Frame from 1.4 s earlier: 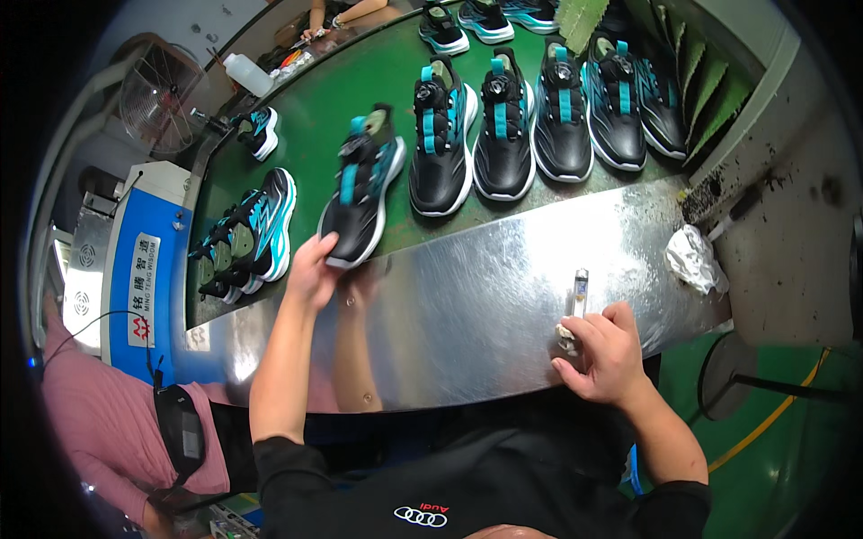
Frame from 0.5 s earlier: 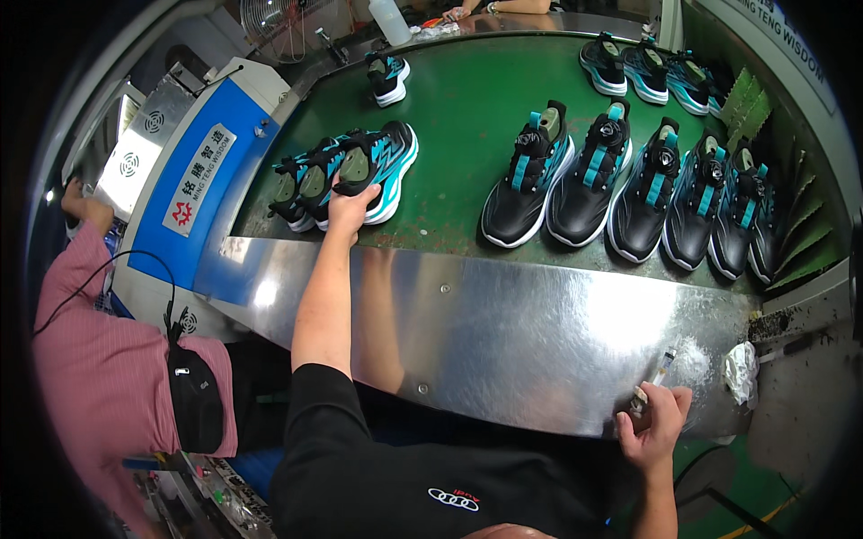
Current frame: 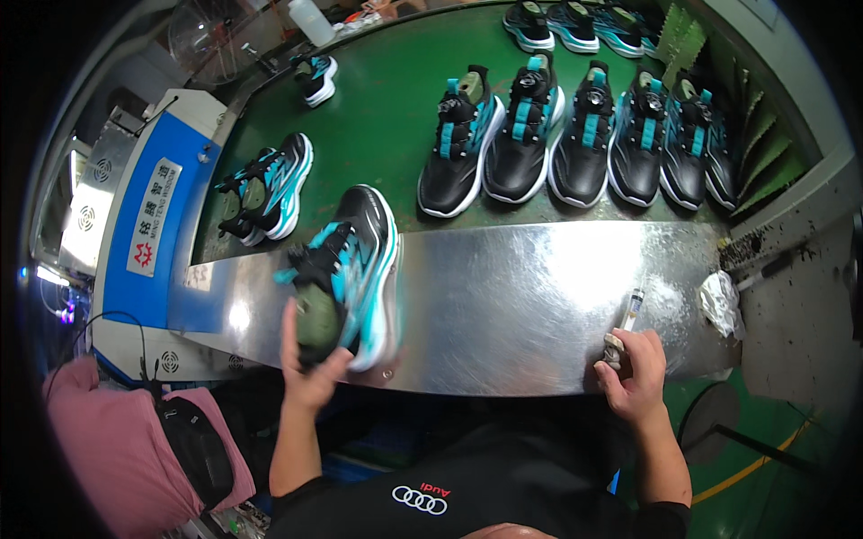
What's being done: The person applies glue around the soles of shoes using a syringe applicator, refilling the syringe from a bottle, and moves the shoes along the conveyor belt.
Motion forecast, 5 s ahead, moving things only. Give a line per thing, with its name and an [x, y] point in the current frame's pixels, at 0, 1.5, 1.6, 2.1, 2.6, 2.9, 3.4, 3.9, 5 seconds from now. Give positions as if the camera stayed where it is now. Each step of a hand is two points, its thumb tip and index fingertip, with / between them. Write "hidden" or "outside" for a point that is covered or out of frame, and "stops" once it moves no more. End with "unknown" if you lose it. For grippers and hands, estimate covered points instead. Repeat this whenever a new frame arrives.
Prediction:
glue syringe: [626, 325] [522, 360] [505, 359] [471, 349] [502, 350] [530, 344] [546, 354] [557, 406] [547, 397]
black and teal sneaker: [344, 280] [355, 344] [348, 348] [338, 351] [330, 332] [321, 309] [403, 282] [441, 293] [421, 329]
left hand: [347, 353]/[298, 299] [410, 338]/[409, 243] [417, 355]/[408, 250] [415, 372]/[405, 255] [397, 342]/[403, 244] [380, 323]/[393, 225] [357, 266]/[401, 220] [346, 223]/[394, 202] [306, 276]/[338, 275]
right hand: [598, 364]/[615, 335] [698, 513]/[564, 414] [688, 515]/[548, 414] [620, 526]/[512, 399] [612, 494]/[537, 394] [619, 464]/[564, 383] [609, 433]/[569, 382] [597, 477]/[572, 438] [552, 468]/[555, 432]

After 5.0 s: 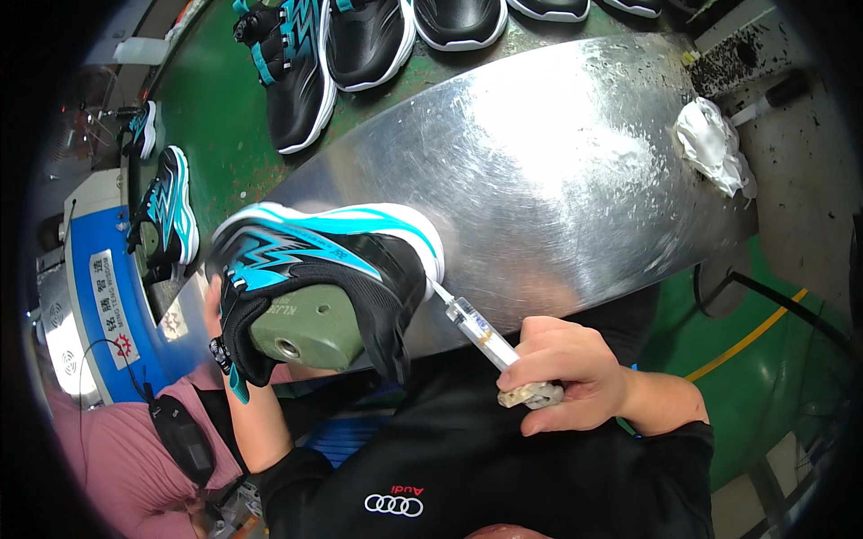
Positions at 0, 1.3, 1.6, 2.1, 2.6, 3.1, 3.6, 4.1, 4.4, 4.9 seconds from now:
glue syringe: [485, 337] [495, 439] [553, 481] [622, 478] [602, 448] [633, 448] [551, 219] [543, 224] [545, 226] [554, 220]
black and teal sneaker: [328, 286] [370, 313] [391, 309] [431, 292] [425, 258] [425, 250] [339, 307] [253, 57] outside outside
black and teal sneaker: [170, 212] [170, 212] [170, 212] [170, 212] [170, 212] [170, 212] [170, 212] [170, 212] [170, 212] [183, 186]
left hand: [212, 285]/[237, 266] [405, 438]/[434, 379] [449, 421]/[481, 384] [506, 376]/[537, 350] [507, 367]/[564, 321] [517, 359]/[561, 324] [340, 424]/[345, 348] [223, 127]/[236, 112] [240, 56]/[237, 60] [196, 219]/[175, 220]
right hand: [518, 433]/[507, 390] [513, 519]/[501, 488] outside/[550, 533] outside/[593, 532] [561, 484]/[565, 492] [570, 484]/[582, 497] [538, 293]/[539, 254] [531, 298]/[532, 256] [527, 297]/[531, 258] [539, 289]/[544, 251]

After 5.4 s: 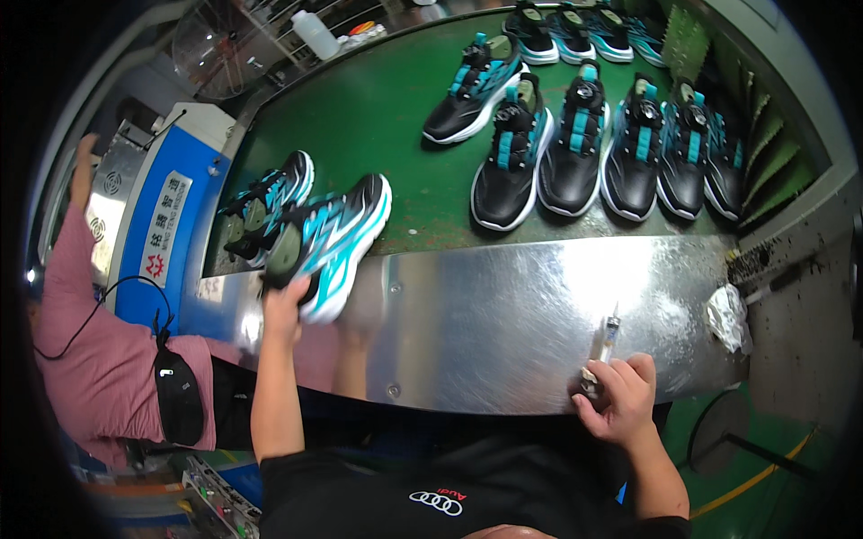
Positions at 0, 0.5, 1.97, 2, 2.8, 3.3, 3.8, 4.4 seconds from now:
glue syringe: [604, 346] [652, 350] [454, 380] [451, 378] [497, 364] [546, 366] [567, 419] [576, 423]
black and teal sneaker: [328, 247] [406, 303] [498, 365] [498, 365] [475, 360] [450, 336] stops
left hand: [308, 287]/[302, 265] [326, 271]/[328, 256] [419, 382]/[402, 280] [420, 384]/[402, 282] [393, 349]/[397, 258] [373, 286]/[408, 231] [353, 248]/[402, 229] [370, 238]/[410, 222]
right hand: [581, 391]/[590, 365] [620, 395]/[635, 363] outside/[475, 441] outside/[474, 441] [573, 505]/[532, 408] [606, 450]/[569, 397] [603, 491]/[582, 453] [598, 490]/[586, 453]

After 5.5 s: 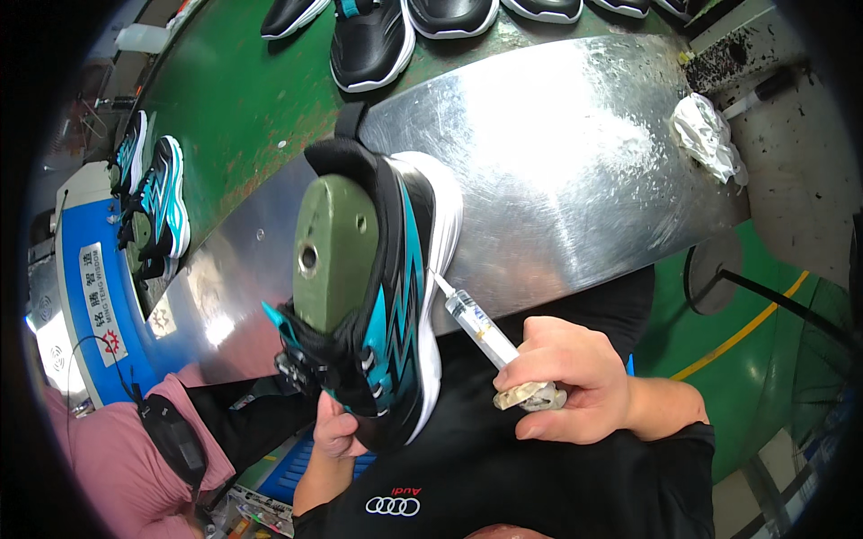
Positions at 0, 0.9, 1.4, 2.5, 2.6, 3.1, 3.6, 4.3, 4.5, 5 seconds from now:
glue syringe: [485, 334] [647, 452] [651, 424] [623, 249] [601, 209] [581, 190] [589, 192] [586, 188] [594, 184] [648, 200]
black and teal sneaker: [371, 290] [439, 276] [464, 260] [350, 307] [353, 303] [305, 19] stops
black and teal sneaker: [162, 205] [162, 205] [162, 205] [162, 205] [162, 205] [162, 205] [167, 194] [214, 249] [273, 262] [302, 243]
left hand: [353, 426]/[361, 353] [516, 373]/[547, 335] [549, 330]/[573, 292] [361, 420]/[391, 345] [340, 416]/[355, 343] [262, 114]/[276, 114] [180, 236]/[164, 238] [216, 312]/[173, 286] [329, 360]/[242, 326] [223, 194]/[234, 192]
right hand: [511, 433]/[503, 388] outside/[637, 511] [600, 498]/[622, 477] [591, 311]/[609, 281] [578, 281]/[589, 248] [562, 253]/[570, 219] [572, 250]/[583, 215] [569, 257]/[578, 220] [575, 255]/[585, 211] [630, 248]/[637, 205]

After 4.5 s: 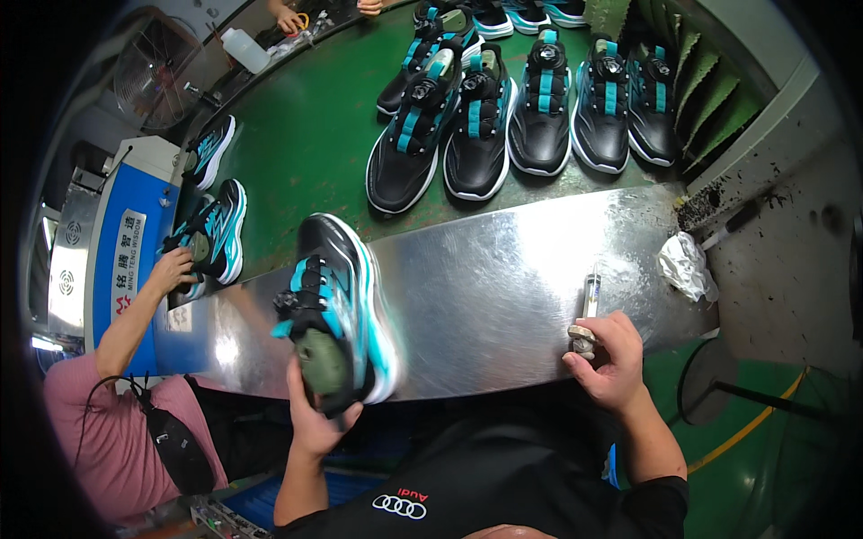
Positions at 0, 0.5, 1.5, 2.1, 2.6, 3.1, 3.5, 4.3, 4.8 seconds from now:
glue syringe: [589, 306] [629, 319] [411, 357] [367, 352] [446, 346] [495, 350] [519, 384] [536, 388] [510, 369]
black and teal sneaker: [337, 313] [354, 308] [304, 368] [267, 369] [300, 344] [359, 314] [392, 310] [405, 324] [375, 347]
left hand: [355, 404]/[295, 352] [301, 242]/[308, 244] [358, 355]/[339, 263] [319, 384]/[338, 268] [332, 330]/[327, 240] [304, 277]/[342, 225] [294, 249]/[336, 217] [308, 240]/[343, 232] [275, 365]/[282, 344]
right hand: [568, 356]/[580, 324] [610, 354]/[620, 323] [565, 530]/[451, 400] [394, 498]/[414, 387] [527, 469]/[482, 378] [559, 419]/[520, 377] [569, 447]/[539, 416] [569, 451]/[551, 418] [525, 436]/[515, 403]

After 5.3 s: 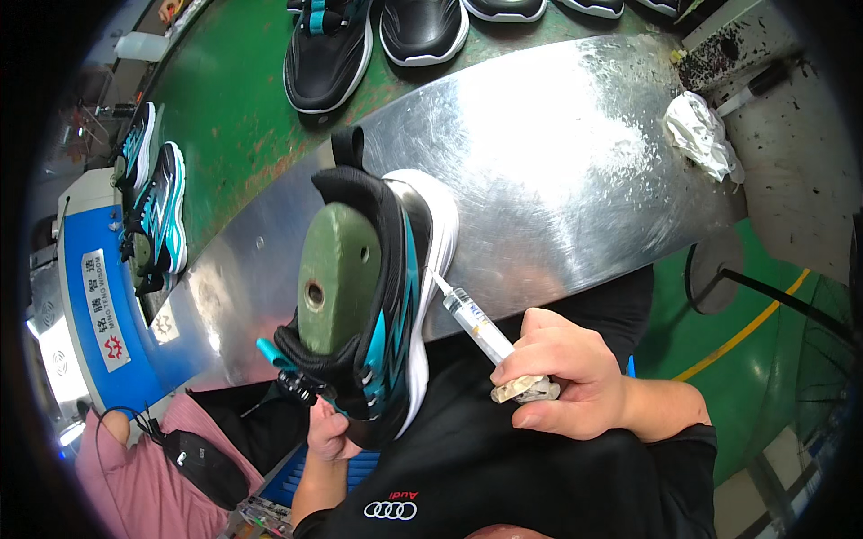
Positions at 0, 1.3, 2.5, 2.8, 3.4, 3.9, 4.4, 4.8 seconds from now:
glue syringe: [481, 327] [657, 435] [638, 401] [651, 284] [550, 192] [570, 194] [563, 194] [560, 189]
black and teal sneaker: [367, 296] [453, 280] [448, 221] [368, 296] [254, 103] [296, 53] stops
black and teal sneaker: [162, 213] [162, 213] [162, 213] [162, 213] [162, 213] [162, 213] [175, 195] [190, 222]
left hand: [344, 423]/[351, 357] [534, 351]/[560, 315] [557, 301]/[592, 265] [408, 409]/[443, 344] [236, 174]/[249, 152] [235, 144]/[248, 154] [188, 219]/[161, 217] [185, 266]/[158, 245]
right hand: [509, 425]/[502, 383] [617, 528]/[635, 495] [591, 440]/[605, 446] [609, 351]/[633, 321] [542, 269]/[540, 229] [557, 261]/[560, 217] stops

